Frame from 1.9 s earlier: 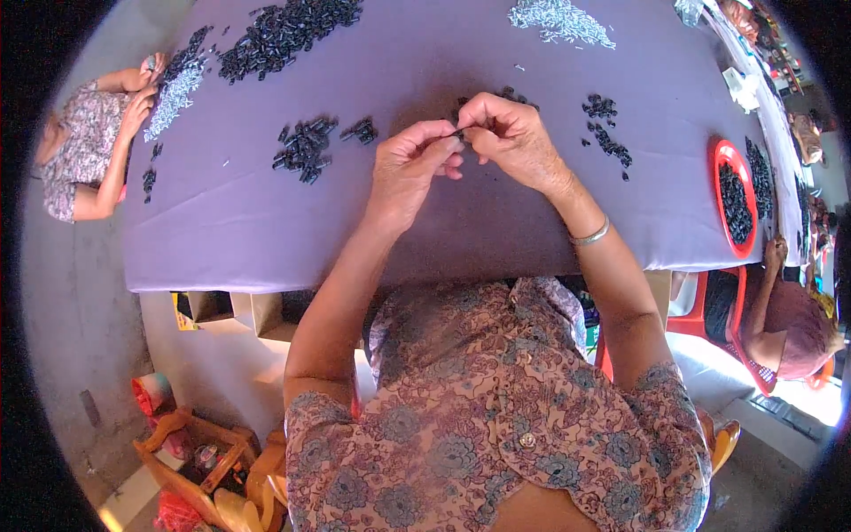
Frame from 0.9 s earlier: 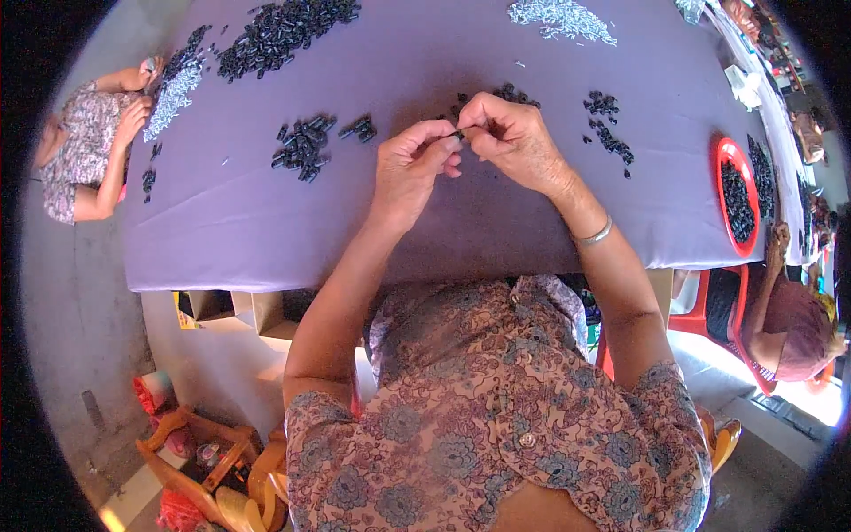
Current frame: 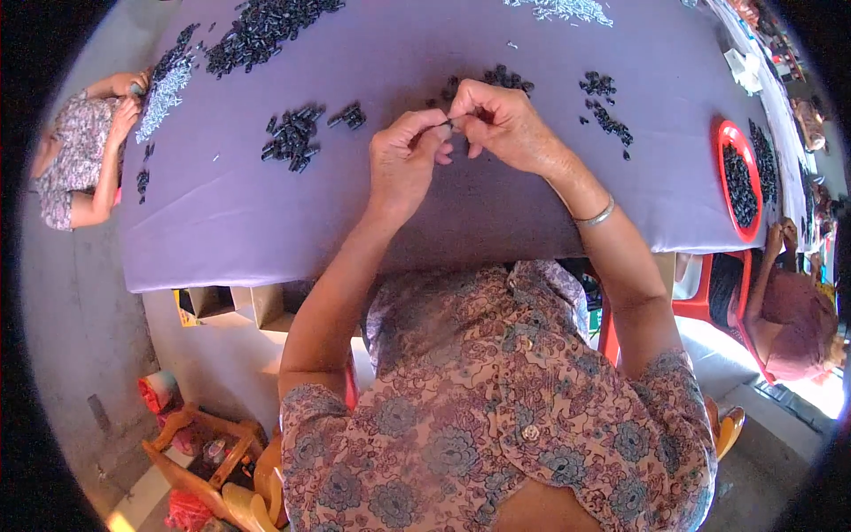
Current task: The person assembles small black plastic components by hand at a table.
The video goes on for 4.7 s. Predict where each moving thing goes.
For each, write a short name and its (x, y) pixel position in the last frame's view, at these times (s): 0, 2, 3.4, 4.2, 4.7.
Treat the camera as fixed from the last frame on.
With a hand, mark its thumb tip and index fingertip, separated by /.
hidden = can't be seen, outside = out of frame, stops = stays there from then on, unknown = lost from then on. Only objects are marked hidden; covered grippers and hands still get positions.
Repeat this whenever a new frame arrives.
small black plastic piece: (448, 124) (381, 99) hidden hidden hidden
small black plastic piece: hidden (411, 133) (432, 120) hidden hidden
thin metal pin: (457, 118) hidden (490, 75) hidden hidden
left hand: (441, 129)/(447, 118) (378, 104)/(373, 97) (429, 127)/(424, 115) (387, 117)/(389, 109) (373, 110)/(371, 99)
right hand: (461, 120)/(461, 120) (517, 52)/(508, 77) (492, 80)/(490, 75) (406, 124)/(411, 116) (411, 114)/(416, 106)

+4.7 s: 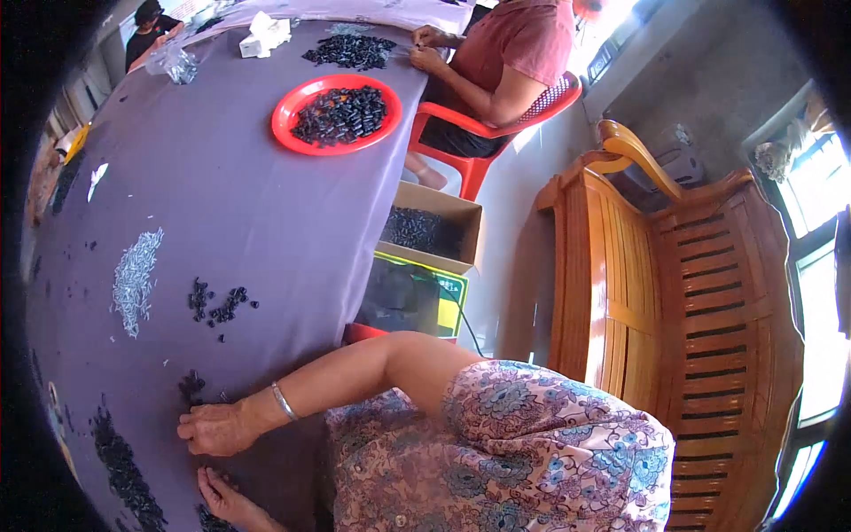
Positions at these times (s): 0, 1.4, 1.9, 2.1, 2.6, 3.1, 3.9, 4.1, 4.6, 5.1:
small black plastic piece: hidden (217, 454) (216, 452) (220, 450) (219, 445) (227, 444) (221, 438) (217, 436) (219, 445) (211, 451)
thin metal pin: hidden hidden (184, 365) (194, 367) (216, 374) (213, 392) (210, 423) (209, 431) (217, 439) (196, 394)
left hand: (207, 473)/(199, 465) (222, 453)/(216, 451) (223, 450)/(217, 447) (226, 450)/(221, 445) (224, 444)/(219, 440) (233, 442)/(228, 440) (228, 439)/(223, 432) (225, 437)/(218, 429) (226, 441)/(219, 432) (218, 448)/(211, 442)
right hand: (212, 452)/(207, 447) (210, 423)/(204, 427) (189, 368)/(183, 368) (196, 368)/(192, 365) (221, 375)/(216, 376) (227, 376)/(225, 380) (212, 425)/(210, 422) (210, 425)/(208, 425) (217, 431)/(213, 436) (223, 438)/(212, 447)

